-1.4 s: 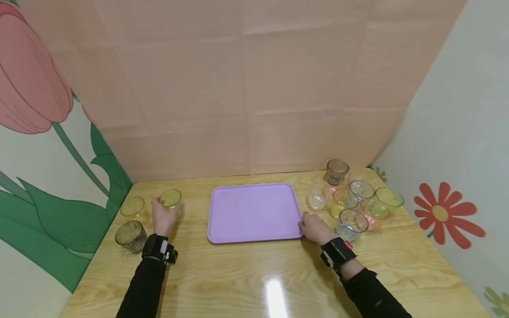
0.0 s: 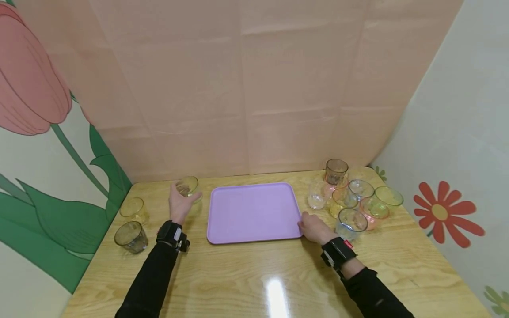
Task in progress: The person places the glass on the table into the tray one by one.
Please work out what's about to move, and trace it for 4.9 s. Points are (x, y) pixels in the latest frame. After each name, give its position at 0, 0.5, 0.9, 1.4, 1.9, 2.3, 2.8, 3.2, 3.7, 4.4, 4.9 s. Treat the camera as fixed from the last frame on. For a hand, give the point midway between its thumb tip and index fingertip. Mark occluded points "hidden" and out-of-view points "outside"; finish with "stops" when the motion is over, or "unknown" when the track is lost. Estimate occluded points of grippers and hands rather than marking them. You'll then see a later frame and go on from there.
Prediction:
green glass: (188, 189) (208, 187) (215, 188) stops
left hand: (205, 187) (224, 185) (230, 185) (232, 186) (232, 186) (233, 185) (233, 185) (232, 185) (232, 185) (227, 186) (219, 187)

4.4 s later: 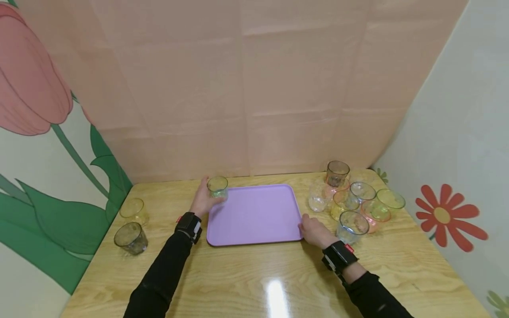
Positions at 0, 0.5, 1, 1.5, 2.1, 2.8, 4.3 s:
left hand: (228, 187) (219, 188) (209, 192) (197, 197) (192, 199) (165, 205) (153, 235)

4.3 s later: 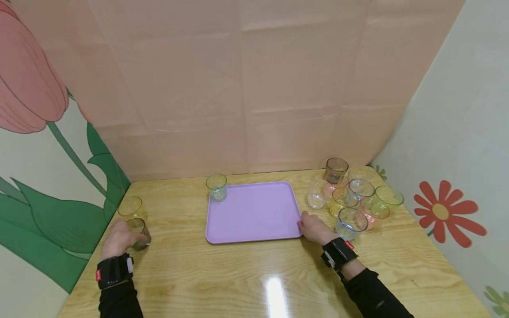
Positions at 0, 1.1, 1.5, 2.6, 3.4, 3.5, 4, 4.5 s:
dark gray glass: (138, 234) (172, 206) (186, 207) (205, 204) (212, 203) (213, 203) stops
left hand: (152, 233) (189, 201) (203, 202) (223, 200) (230, 200) stops

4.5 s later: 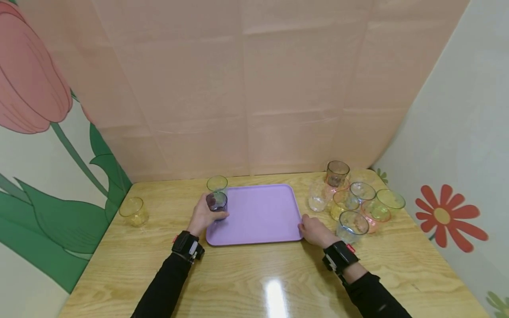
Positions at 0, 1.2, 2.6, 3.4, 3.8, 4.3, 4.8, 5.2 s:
left hand: (234, 204) (222, 197) (164, 192) (145, 204) (140, 208) (143, 209) (145, 207) (147, 206)

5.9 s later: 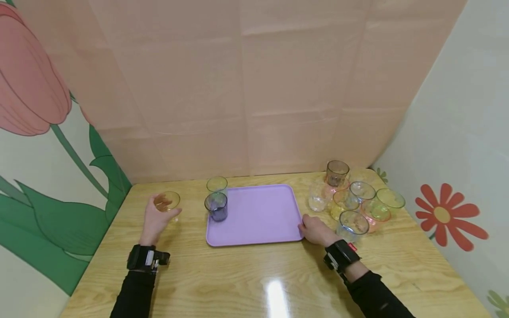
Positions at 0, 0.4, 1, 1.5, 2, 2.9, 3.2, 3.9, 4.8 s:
yellow glass: (169, 206) (182, 207) (199, 214) (206, 223) (211, 226) (214, 228) stops
left hand: (185, 201) (199, 204) (217, 212) (224, 222) (227, 226) (226, 225) (215, 215) (214, 218) (220, 222)
right hand: (315, 226) (314, 227) (314, 226) (314, 226) (315, 226) (314, 226) (314, 226) (314, 218) (352, 209)

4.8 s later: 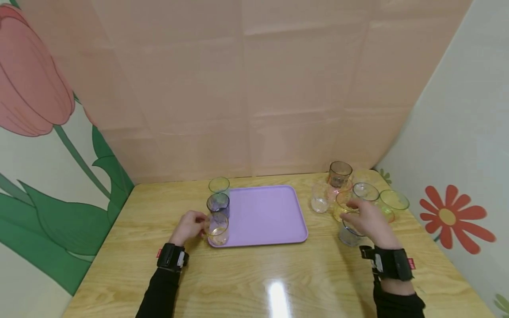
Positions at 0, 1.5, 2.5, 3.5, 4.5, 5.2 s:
pale blue glass: (351, 231) (331, 206) (297, 197) (259, 188) (244, 186) (245, 188)
right hand: (356, 210) (344, 198) (307, 184) (266, 183) (253, 182) (255, 185)

